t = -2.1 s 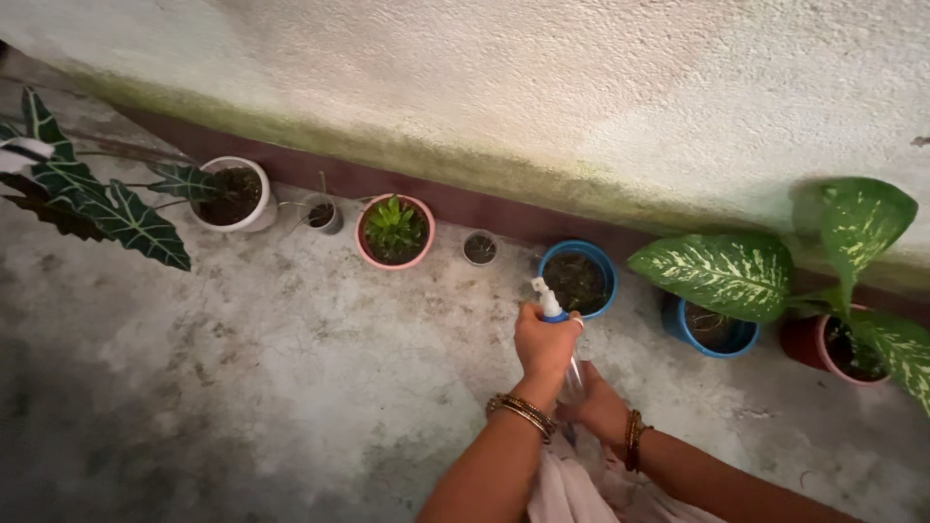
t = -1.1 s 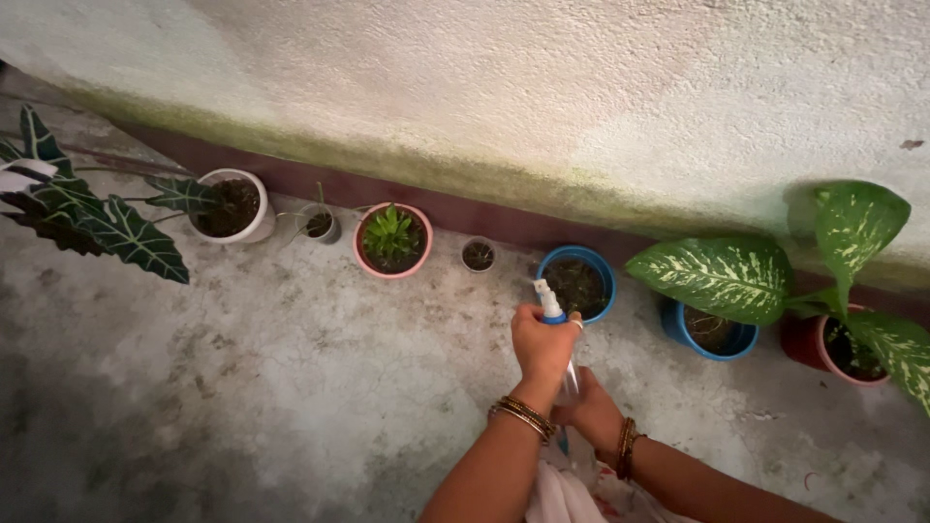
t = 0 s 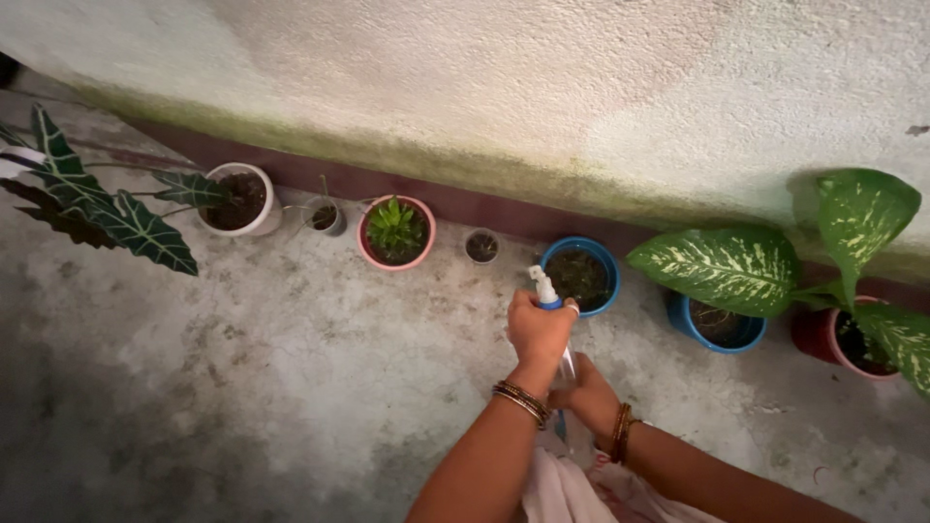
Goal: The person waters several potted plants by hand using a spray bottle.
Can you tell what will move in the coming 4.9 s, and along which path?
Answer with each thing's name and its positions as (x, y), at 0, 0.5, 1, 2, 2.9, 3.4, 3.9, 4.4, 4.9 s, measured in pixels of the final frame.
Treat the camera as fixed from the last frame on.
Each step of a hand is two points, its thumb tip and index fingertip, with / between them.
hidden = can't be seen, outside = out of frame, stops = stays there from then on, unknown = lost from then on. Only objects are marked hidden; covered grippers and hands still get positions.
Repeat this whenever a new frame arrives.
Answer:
clear spray bottle with white nozzle and blue collar: (561, 346) (561, 348) (566, 347) (568, 351) (563, 315) (499, 299) (436, 291) (418, 298) (420, 303)
left hand: (573, 302)/(544, 303) (573, 301)/(541, 303) (583, 298)/(548, 296) (582, 308)/(555, 310) (586, 305)/(550, 287) (519, 302)/(496, 291) (445, 301)/(425, 299) (427, 309)/(411, 307) (430, 313)/(415, 312)
right hand: (549, 399)/(554, 363) (548, 400)/(551, 363) (551, 395)/(560, 365) (555, 401)/(565, 370) (551, 356)/(573, 331) (486, 283)/(491, 251) (414, 258)/(425, 254) (406, 273)/(418, 264) (408, 280)/(418, 272)

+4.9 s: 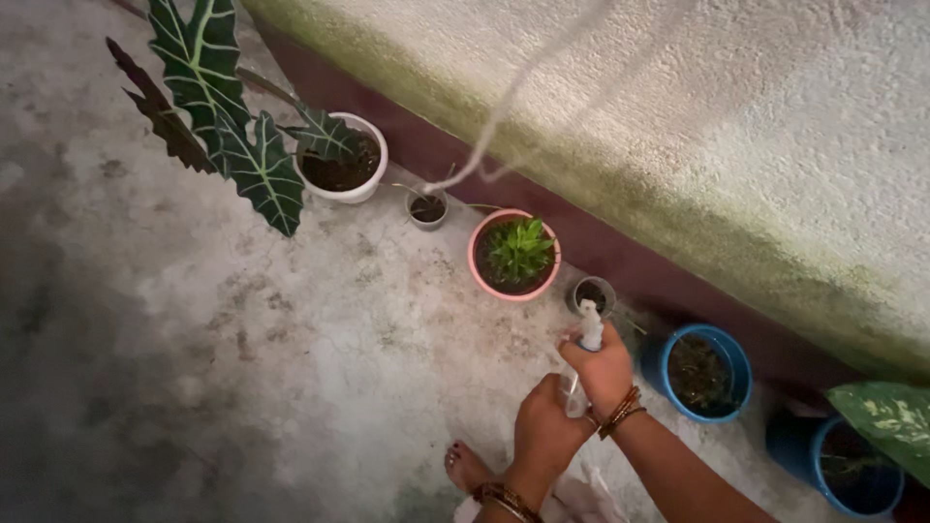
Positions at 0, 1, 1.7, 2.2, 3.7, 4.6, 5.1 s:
clear spray bottle with white nozzle and blue collar: (578, 382) (591, 405) (604, 411) (609, 410) (621, 402) (607, 408) (601, 410)
left hand: (603, 409)/(571, 394) (610, 432)/(581, 410) (621, 436)/(592, 414) (626, 439)/(598, 411) (640, 430)/(611, 407) (637, 427)/(601, 404) (631, 430)/(599, 408)
right hand: (565, 344)/(574, 335) (578, 368)/(586, 358) (591, 369)/(602, 361) (596, 371)/(609, 372) (610, 360)/(618, 351) (590, 361)/(598, 361) (579, 364)/(589, 358)

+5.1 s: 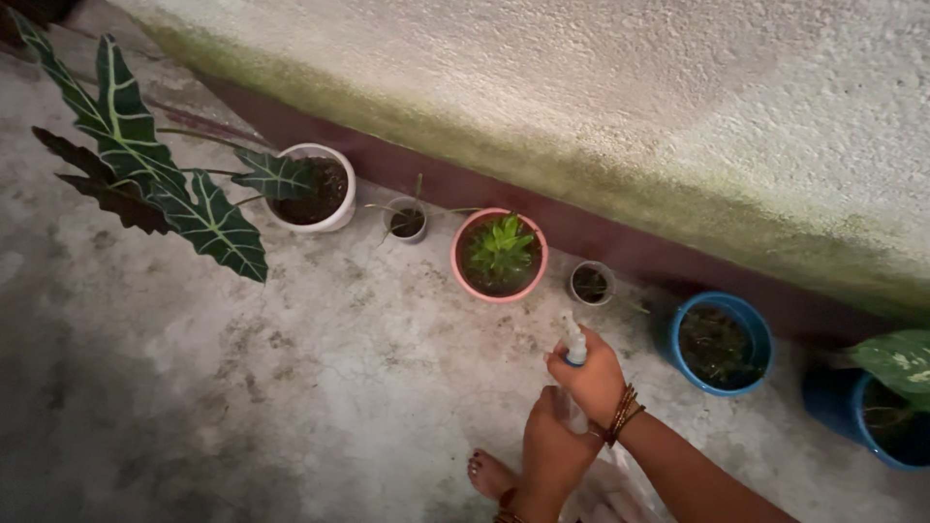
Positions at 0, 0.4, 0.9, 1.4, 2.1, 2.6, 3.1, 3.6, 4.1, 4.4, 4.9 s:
clear spray bottle with white nozzle and blue collar: (575, 401) (563, 399) (545, 407) (519, 408) (487, 401) (480, 379) (460, 353) (444, 329) (424, 310) (411, 312) (408, 322)
left hand: (606, 418)/(574, 400) (590, 422)/(560, 405) (578, 426)/(553, 396) (548, 424)/(528, 388) (516, 417)/(505, 384) (503, 399)/(497, 374) (474, 370)/(472, 354) (448, 351)/(448, 340) (399, 332)/(408, 316) (397, 331)/(400, 317) (413, 345)/(423, 318)
right hand: (549, 357)/(559, 349) (539, 361)/(555, 345) (519, 367)/(542, 351) (490, 370)/(516, 351) (461, 366)/(484, 347) (459, 339)/(480, 338) (450, 313)/(471, 307) (442, 293)/(470, 282) (441, 281)/(453, 290) (424, 283)/(437, 289) (415, 286)/(429, 294)

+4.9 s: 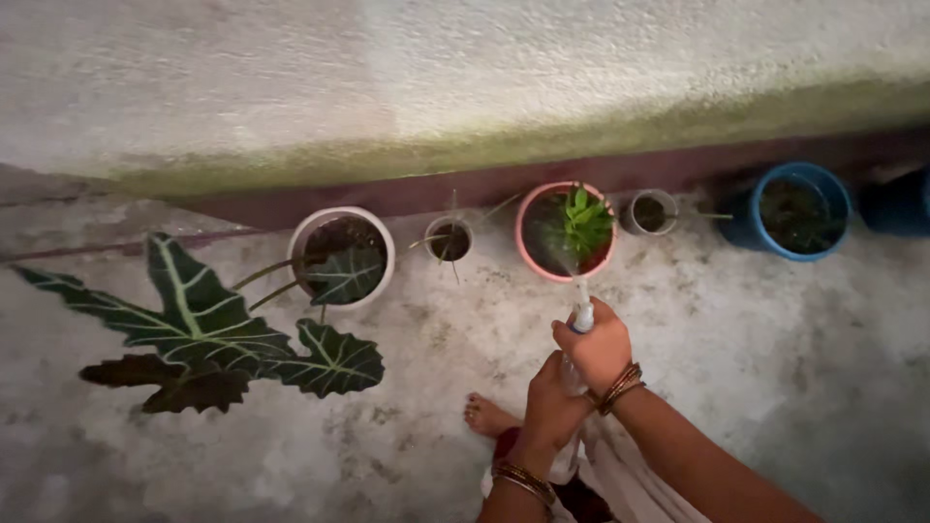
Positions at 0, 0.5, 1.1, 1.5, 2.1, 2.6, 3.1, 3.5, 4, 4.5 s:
clear spray bottle with white nozzle and blue collar: (574, 366) (586, 425) (599, 421) (614, 414) (632, 413) (648, 404) (661, 398) (658, 361) (647, 351) (633, 353)
left hand: (604, 388)/(582, 353) (612, 447)/(585, 419) (614, 451)/(594, 426) (622, 451)/(603, 427) (636, 452)/(618, 425) (660, 446)/(633, 414) (670, 436)/(642, 410) (683, 401)/(650, 378) (670, 382)/(648, 364) (655, 381)/(640, 357)
right hand: (557, 325)/(573, 325) (575, 379)/(586, 379) (590, 378)/(597, 383) (613, 371)/(618, 377) (629, 373)/(634, 377) (643, 361)/(646, 362) (656, 356)/(659, 360) (650, 318)/(655, 327) (636, 307)/(648, 312) (617, 305)/(630, 310)

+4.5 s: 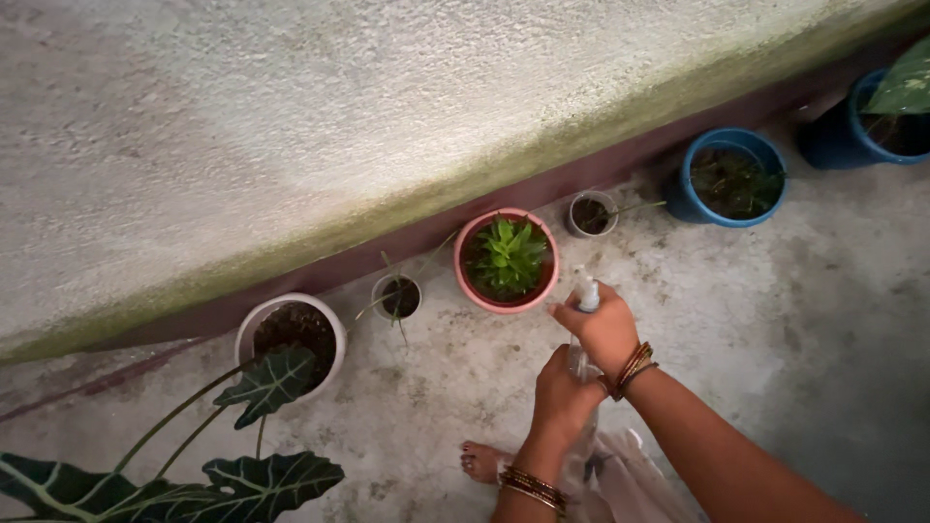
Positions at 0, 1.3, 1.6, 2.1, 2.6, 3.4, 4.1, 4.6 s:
clear spray bottle with white nozzle and blue collar: (583, 354) (549, 398) (548, 408) (574, 428) (561, 438) (506, 453) (498, 446) (496, 442)
left hand: (608, 379)/(592, 356) (576, 416)/(565, 383) (574, 422)/(566, 391) (600, 441)/(581, 411) (594, 462)/(566, 436) (535, 468)/(512, 427) (524, 467)/(508, 445) (527, 460)/(506, 439)
right hand: (555, 309)/(572, 309) (518, 354)/(541, 355) (511, 368)/(537, 360) (545, 381)/(563, 373) (530, 406)/(547, 391) (478, 414)/(490, 402) (465, 410)/(480, 403) (461, 407)/(478, 402)

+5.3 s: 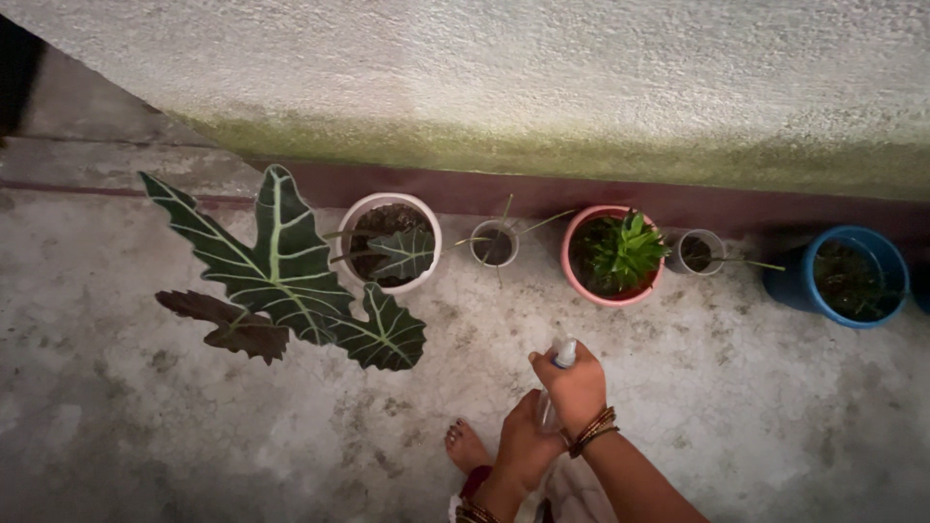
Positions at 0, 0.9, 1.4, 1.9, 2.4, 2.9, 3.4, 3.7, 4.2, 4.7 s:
clear spray bottle with white nozzle and blue collar: (551, 404) (557, 408) (562, 411) (562, 414) (563, 411) (562, 410) (556, 409) (548, 410) (540, 397) (530, 375)
left hand: (577, 430)/(555, 407) (579, 433)/(567, 408) (587, 432)/(570, 398) (590, 436)/(577, 403) (592, 434)/(580, 402) (591, 431)/(577, 404) (583, 433)/(570, 398) (572, 433)/(560, 401) (569, 419)/(548, 398) (556, 394)/(527, 385)
right hand: (535, 356)/(549, 360) (536, 360)/(555, 365) (539, 361)/(565, 355) (537, 364)/(560, 363) (542, 364)/(561, 361) (543, 361)/(560, 360) (542, 359)/(560, 360) (537, 360)/(549, 364) (515, 349)/(524, 350) (509, 339)/(514, 332)

